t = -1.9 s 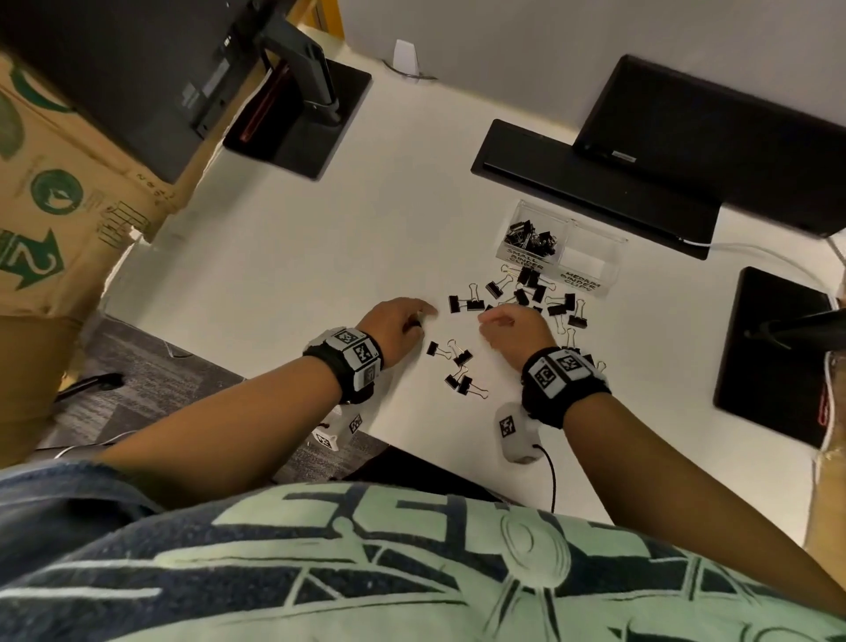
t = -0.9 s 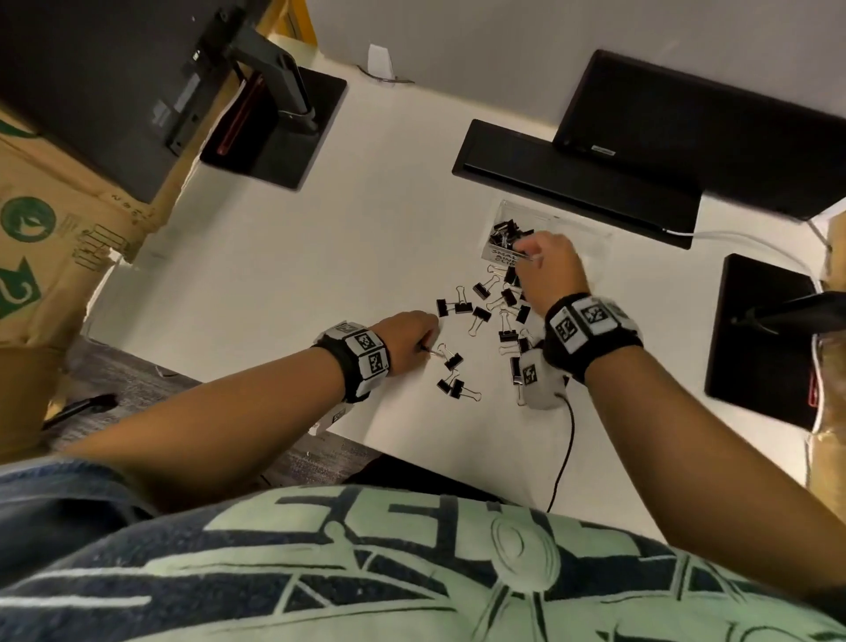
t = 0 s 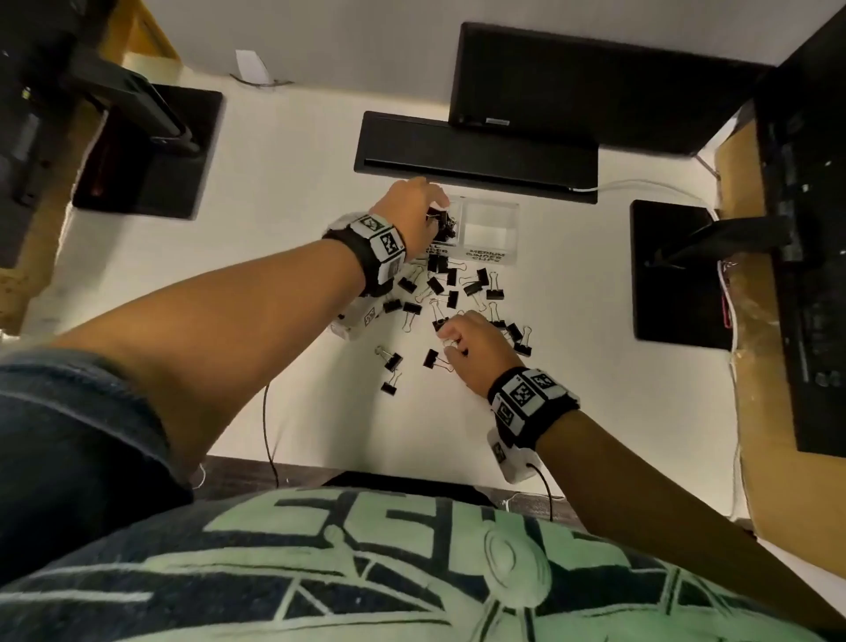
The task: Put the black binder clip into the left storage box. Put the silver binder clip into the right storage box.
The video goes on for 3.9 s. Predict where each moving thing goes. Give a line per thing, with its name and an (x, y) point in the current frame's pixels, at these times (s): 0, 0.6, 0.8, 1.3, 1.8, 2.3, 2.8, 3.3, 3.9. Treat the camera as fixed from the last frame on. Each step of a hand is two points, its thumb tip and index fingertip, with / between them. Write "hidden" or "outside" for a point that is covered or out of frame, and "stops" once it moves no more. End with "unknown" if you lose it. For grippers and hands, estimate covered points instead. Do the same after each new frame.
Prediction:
small black binder clip: (393, 361) (401, 320) (404, 306) (411, 269) (430, 218) hidden hidden hidden hidden
black binder clip: (431, 359) (392, 362) (406, 342) (409, 341) (409, 341) hidden hidden hidden hidden
black binder clip: (452, 277) (452, 277) (452, 277) (452, 277) (452, 277) (452, 277) (453, 274) (461, 294) (512, 229)
left hand: (432, 217)/(443, 203) (400, 388)/(374, 388) (397, 389)/(377, 385) (422, 280)/(417, 276) (434, 218)/(434, 212) (419, 316)/(443, 300) (417, 308)/(434, 271) (409, 311)/(431, 281) (440, 285)/(449, 279)
right hand: (449, 346)/(441, 336) (399, 360)/(388, 354) (413, 341)/(408, 332) (472, 336)/(472, 326) (510, 329)/(503, 316) (495, 307)/(473, 285) (469, 300)/(449, 281) (463, 299)/(453, 286) (507, 211)/(504, 224)

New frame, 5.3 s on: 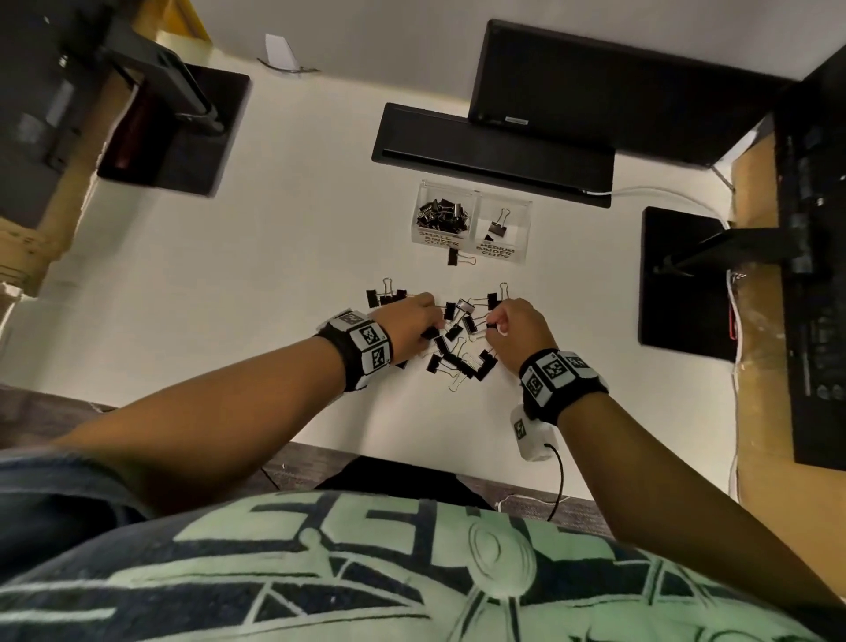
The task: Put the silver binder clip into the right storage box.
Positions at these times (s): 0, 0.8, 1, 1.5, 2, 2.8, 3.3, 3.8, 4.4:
black binder clip: (507, 287) (507, 287) (507, 287) (507, 287) (507, 287) (526, 299) (494, 310) (498, 288) (518, 222)
black binder clip: hidden (468, 309) (475, 308) (485, 311) (516, 216) hidden hidden hidden hidden
left hand: (425, 339)/(441, 325) (423, 333)/(429, 320) (418, 307)/(433, 301) (448, 306)/(451, 292) (452, 299)/(449, 292) (502, 219)/(506, 209) (457, 311)/(480, 302) (445, 309)/(446, 304) (448, 283)/(451, 272)
right hand: (493, 328)/(489, 321) (472, 313)/(463, 293) (473, 311)/(465, 298) (477, 317)/(473, 303) (506, 220)/(501, 207) (513, 309)/(507, 298) (489, 326)/(483, 303) (484, 301)/(485, 292) (506, 228)/(498, 224)

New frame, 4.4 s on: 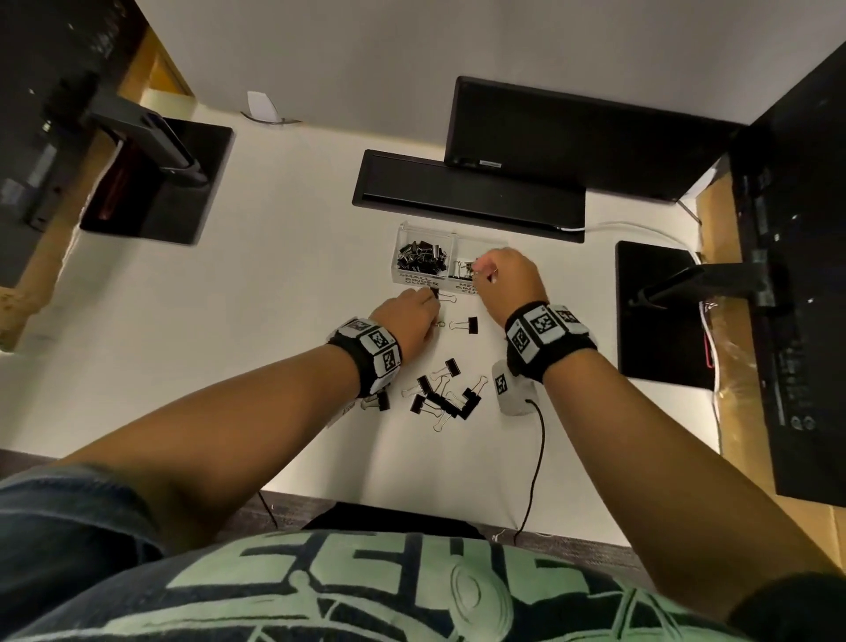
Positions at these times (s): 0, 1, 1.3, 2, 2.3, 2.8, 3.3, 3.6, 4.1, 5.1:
black binder clip: (452, 367) (457, 367) (478, 362) (502, 264) (464, 267) hidden hidden hidden hidden hidden
black binder clip: hidden hidden hidden hidden (368, 340) (351, 347) (343, 350) hidden hidden hidden
black binder clip: hidden hidden hidden hidden (376, 319) (376, 319) (376, 319) (383, 321) (405, 331) (482, 269)
left hand: (429, 323)/(432, 312) (420, 331)/(426, 331) (465, 290)/(471, 290) (431, 274)/(447, 276) (354, 314)/(363, 310) (358, 354)/(357, 342) (350, 347)/(343, 346) (346, 335)/(341, 339) (384, 350)/(379, 333) (414, 291)/(408, 304)
right hand: (482, 270)/(474, 266) (458, 369)/(454, 357) (467, 363)/(476, 358) (493, 265)/(491, 252) (461, 272)/(451, 254) (405, 342)/(386, 331) (409, 349)/(408, 347) (386, 320)/(379, 323) (404, 335)/(396, 338) (485, 266)/(475, 266)

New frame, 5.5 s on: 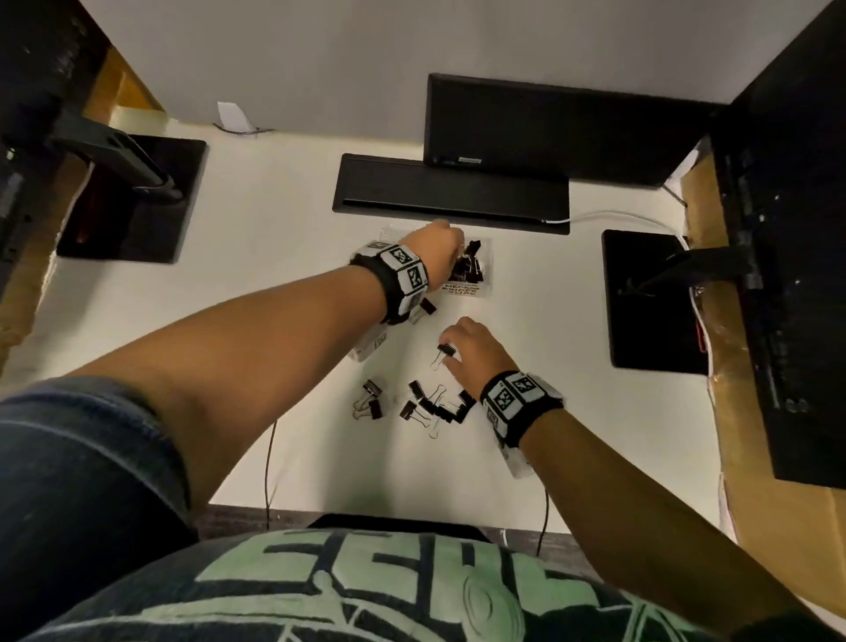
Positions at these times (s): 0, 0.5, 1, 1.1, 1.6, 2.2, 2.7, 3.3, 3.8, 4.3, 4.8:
black binder clip: (447, 349) (476, 357) (476, 413) (471, 407) (442, 373) (458, 289) hidden hidden hidden hidden hidden
black binder clip: (416, 389) (416, 389) (416, 389) (416, 389) (416, 389) (410, 386) (411, 385) (401, 319) (464, 243) hidden hidden
black binder clip: (467, 397) (467, 397) (467, 397) (467, 397) (467, 397) (467, 397) (452, 402) (428, 379) (465, 355) (472, 255) (458, 262)
left hand: (441, 252)/(449, 256) (449, 280)/(455, 272) (398, 333)/(427, 308) (395, 334)/(419, 306) (406, 365)/(417, 358) (412, 391)/(408, 374) (414, 386)/(408, 366) (409, 322)/(404, 318) (471, 245)/(465, 236) (428, 264)/(440, 235) (352, 352)/(366, 331)
right hand: (447, 355)/(441, 340) (469, 359)/(465, 353) (483, 406)/(477, 410) (478, 402)/(474, 407) (459, 362)/(465, 360) (470, 266)/(473, 252) (451, 411)/(443, 397) (430, 387)/(423, 364) (455, 363)/(456, 353) (465, 259)/(465, 248) (451, 260)/(448, 257)

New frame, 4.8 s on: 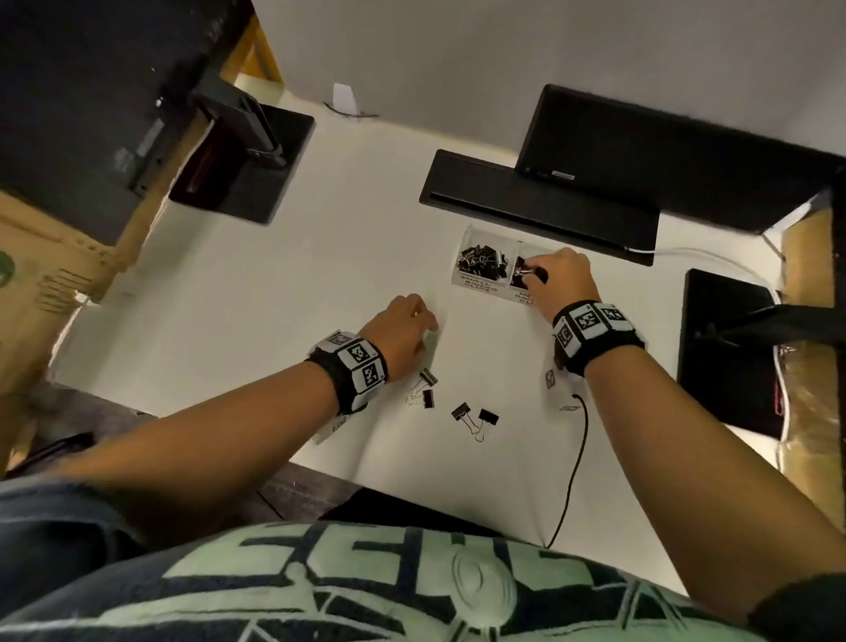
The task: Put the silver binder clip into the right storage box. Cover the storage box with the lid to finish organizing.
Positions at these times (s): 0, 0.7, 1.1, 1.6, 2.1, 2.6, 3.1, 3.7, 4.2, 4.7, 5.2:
clear plastic box lid: hidden hidden hidden hidden hidden hidden hidden hidden hidden (531, 211) (518, 261)
black binder clip: (428, 398) (428, 398) (428, 398) (423, 394) (494, 308) (555, 263) hidden hidden hidden hidden hidden
black binder clip: (461, 412) (461, 412) (461, 412) (448, 399) (524, 374) (599, 267) (545, 272) hidden hidden hidden hidden
black binder clip: (488, 417) (488, 418) (507, 408) hidden hidden hidden hidden hidden hidden hidden hidden
left hand: (419, 339)/(434, 322) (423, 383)/(427, 368) (415, 368)/(429, 364) (430, 404)/(423, 380) (501, 319)/(487, 310) (557, 269)/(559, 252) (485, 223)/(493, 211) (466, 222)/(466, 215) (459, 230)/(467, 219) (467, 211)/(469, 197) (458, 257)/(476, 240)
right hand: (533, 269)/(528, 266) (498, 429)/(477, 412) (507, 411)/(497, 406) (445, 402)/(448, 386) (513, 376)/(514, 367) (583, 271)/(589, 258) (550, 283)/(536, 261) (565, 274)/(545, 266) (559, 273)/(538, 255) (598, 234)/(580, 238) (561, 284)/(556, 279)

